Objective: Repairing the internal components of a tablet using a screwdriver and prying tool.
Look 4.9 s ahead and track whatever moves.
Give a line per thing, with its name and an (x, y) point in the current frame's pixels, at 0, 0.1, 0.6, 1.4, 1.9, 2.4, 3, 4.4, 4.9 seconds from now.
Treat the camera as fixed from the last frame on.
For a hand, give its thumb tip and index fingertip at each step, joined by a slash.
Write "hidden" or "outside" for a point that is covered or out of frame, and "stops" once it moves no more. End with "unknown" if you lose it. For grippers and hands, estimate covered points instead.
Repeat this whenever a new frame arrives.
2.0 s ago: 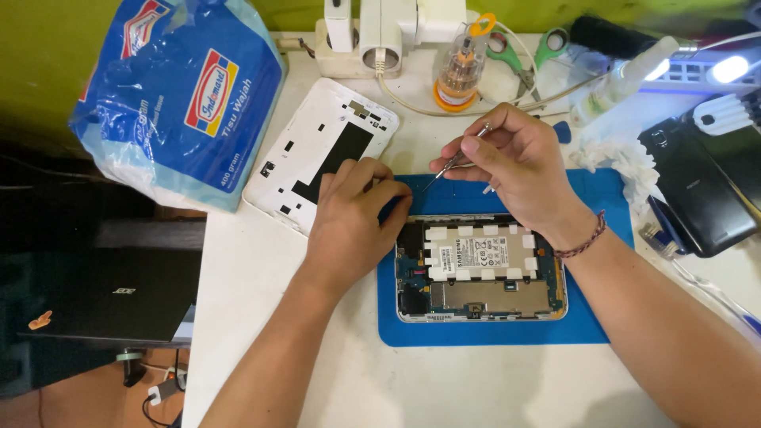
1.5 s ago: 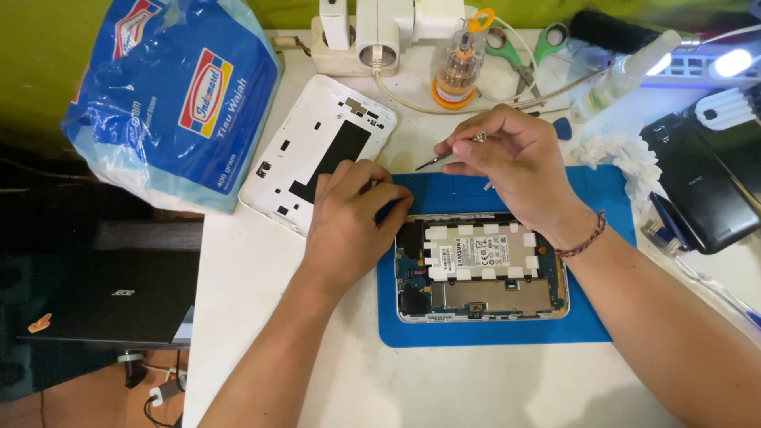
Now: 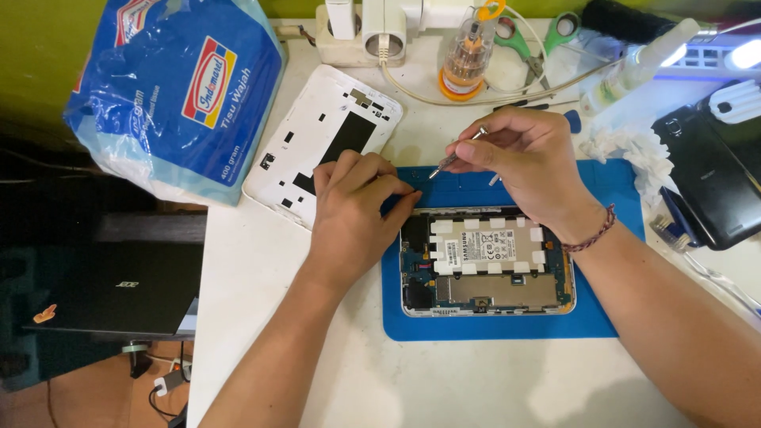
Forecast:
silver precision screwdriver: (453, 157) (454, 157) (454, 157) (453, 229) (444, 236) (441, 247) (431, 250) (436, 266) (435, 269)
left hand: (420, 190)/(407, 194) (419, 189)/(406, 195) (433, 204)/(412, 191) (444, 225)/(419, 184) (439, 229)/(420, 187) (444, 228)/(419, 186) (438, 230)/(421, 188) (437, 216)/(423, 186) (415, 206)/(422, 188)
right hand: (457, 153)/(460, 145) (458, 153)/(458, 144) (457, 152)/(460, 144) (440, 239)/(449, 228) (427, 249)/(440, 236) (424, 261)/(435, 244) (424, 258)/(443, 249) (441, 278)/(452, 269) (442, 273)/(445, 280)

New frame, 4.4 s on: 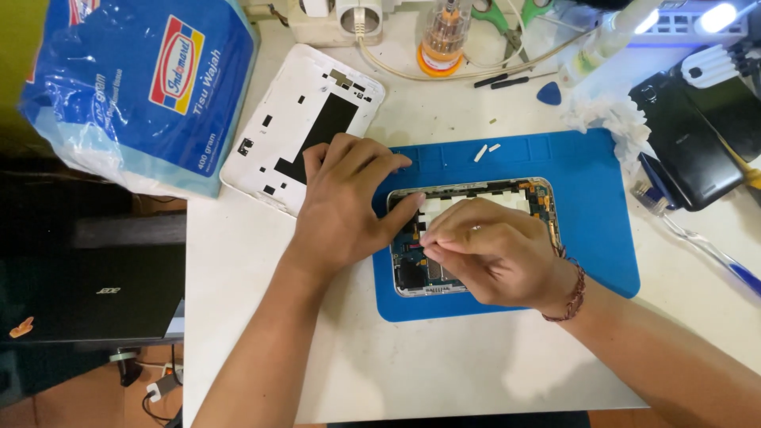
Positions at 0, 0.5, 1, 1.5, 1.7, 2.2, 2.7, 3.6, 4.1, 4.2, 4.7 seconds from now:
silver precision screwdriver: (424, 244) (423, 247) (421, 246) (419, 251) (421, 241) (419, 253) (428, 241) (467, 161) (438, 160) (439, 160) (452, 160)
left hand: (422, 196)/(406, 166) (400, 187)/(405, 168) (392, 188)/(400, 184) (393, 190)/(399, 186) (395, 189)/(399, 186) (394, 188)/(398, 186) (395, 189)/(401, 184) (374, 163)/(389, 153) (385, 162)/(392, 155) (386, 162)/(393, 156) (407, 172)/(401, 161)
right hand: (430, 256)/(441, 245) (430, 251)/(434, 256) (430, 243)/(426, 245) (427, 255)/(421, 263) (430, 240)/(429, 245) (426, 255)/(431, 258) (436, 238)/(438, 236) (471, 165)/(464, 153) (457, 169)/(447, 157) (459, 167)/(446, 158) (477, 157)/(461, 153)

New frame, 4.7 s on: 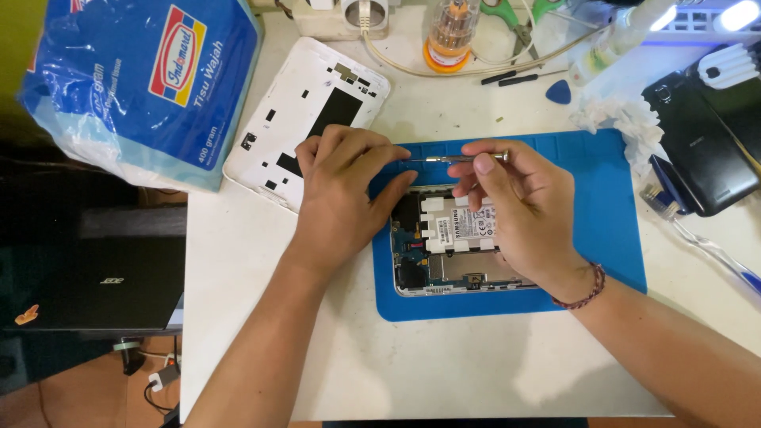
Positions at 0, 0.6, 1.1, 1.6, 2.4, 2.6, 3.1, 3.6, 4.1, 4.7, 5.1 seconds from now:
silver precision screwdriver: (457, 158) (466, 162) (465, 163) (464, 165) (468, 178) (463, 177) (450, 175) (446, 177) (426, 173) (421, 177) (418, 175)
left hand: (410, 169)/(404, 158) (411, 165)/(404, 168) (414, 169)/(404, 174) (418, 169)/(406, 175) (441, 234)/(415, 156) (439, 235)/(416, 166) (439, 234)/(412, 185) stops
right hand: (482, 156)/(466, 151) (499, 154)/(479, 154) (498, 156)/(478, 155) (495, 159)/(475, 159) (484, 172)/(469, 172) (468, 169)/(458, 174) (452, 167)/(442, 169) (432, 183)/(435, 175) (435, 166)/(415, 141) (426, 177)/(426, 157) (433, 178)/(416, 159)

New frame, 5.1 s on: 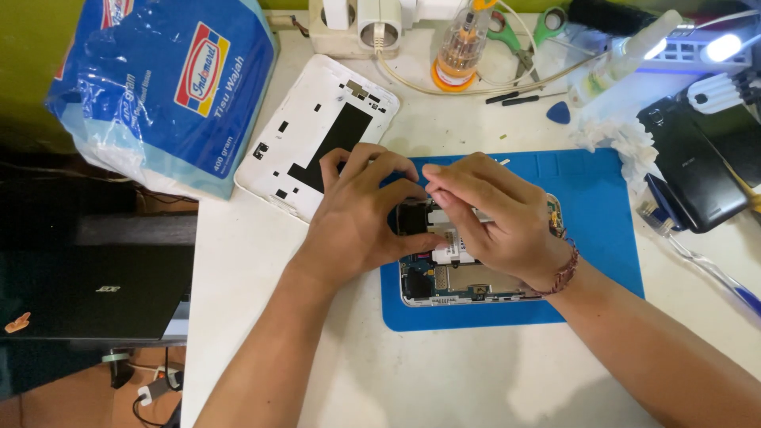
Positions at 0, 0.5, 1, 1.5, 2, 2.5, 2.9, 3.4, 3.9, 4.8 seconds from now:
silver precision screwdriver: (430, 188) (440, 184) (443, 186) (433, 188) (431, 186) (451, 185) (457, 162) (451, 165) (458, 159) (459, 167)
left hand: (448, 245)/(420, 195) (449, 244)/(419, 198) (448, 244)/(419, 200) (448, 243)/(419, 199) (448, 246)/(419, 189) (398, 190)/(409, 168) (390, 181)/(403, 162) (393, 182)/(403, 170) (421, 185)/(414, 181) (428, 191)/(404, 195)
right hand: (444, 191)/(429, 172) (452, 183)/(437, 161) (438, 182)/(448, 170) (445, 188)/(434, 176) (442, 193)/(430, 171) (446, 180)/(458, 156) (456, 156)/(475, 146) (450, 161)/(469, 149) (469, 145)/(479, 137) (463, 157)/(474, 149)

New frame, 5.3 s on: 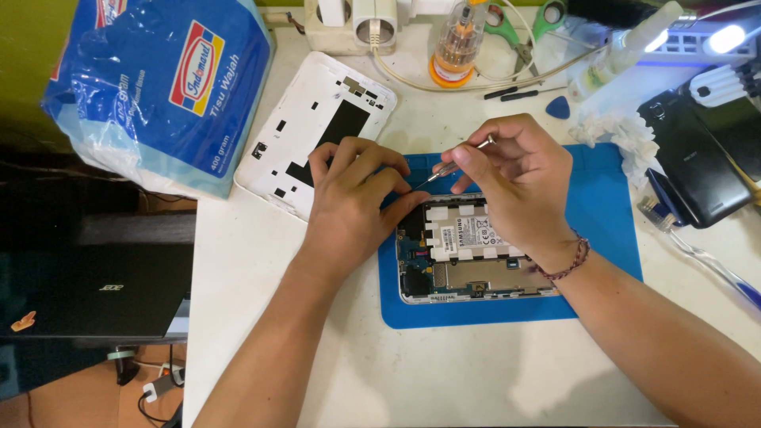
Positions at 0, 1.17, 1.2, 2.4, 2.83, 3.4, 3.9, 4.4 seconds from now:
left hand: (428, 190)/(399, 191) (427, 202)/(409, 191) (420, 200)/(410, 192) (412, 191)/(405, 199) (431, 205)/(409, 191) (417, 191)/(414, 190) stops
right hand: (456, 154)/(468, 145) (461, 151)/(472, 143) (462, 151)/(472, 142) (455, 171)/(451, 127) (462, 151)/(462, 121) (463, 151)/(463, 138) stops

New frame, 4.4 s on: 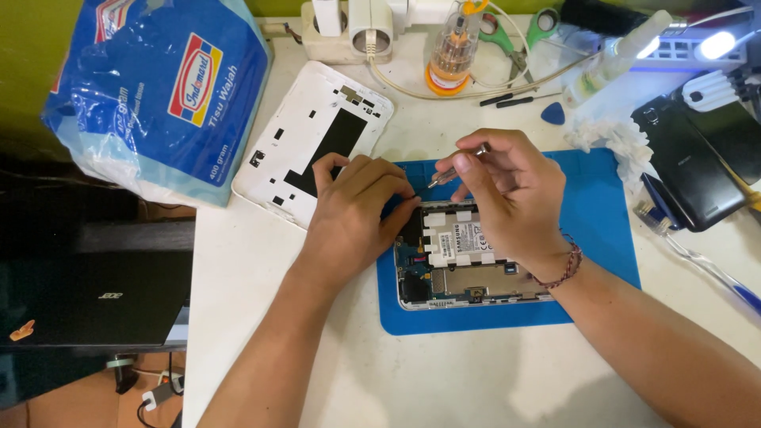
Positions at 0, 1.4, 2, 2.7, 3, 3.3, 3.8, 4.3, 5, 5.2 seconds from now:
silver precision screwdriver: (453, 171) (583, 139) (523, 177) (518, 185) (502, 188) (501, 185) (497, 184) (502, 187) stops
left hand: (417, 195)/(405, 195) (443, 232)/(418, 202) (443, 229)/(420, 202) (443, 230)/(420, 197) stops
right hand: (459, 160)/(459, 149) (643, 96)/(605, 101) (540, 160)/(527, 164) (524, 175)/(517, 172) (515, 185)/(511, 168) (499, 187)/(514, 172) (503, 186)/(503, 163) (514, 185)/(506, 165) (503, 185)/(504, 171) (514, 181)/(511, 155)

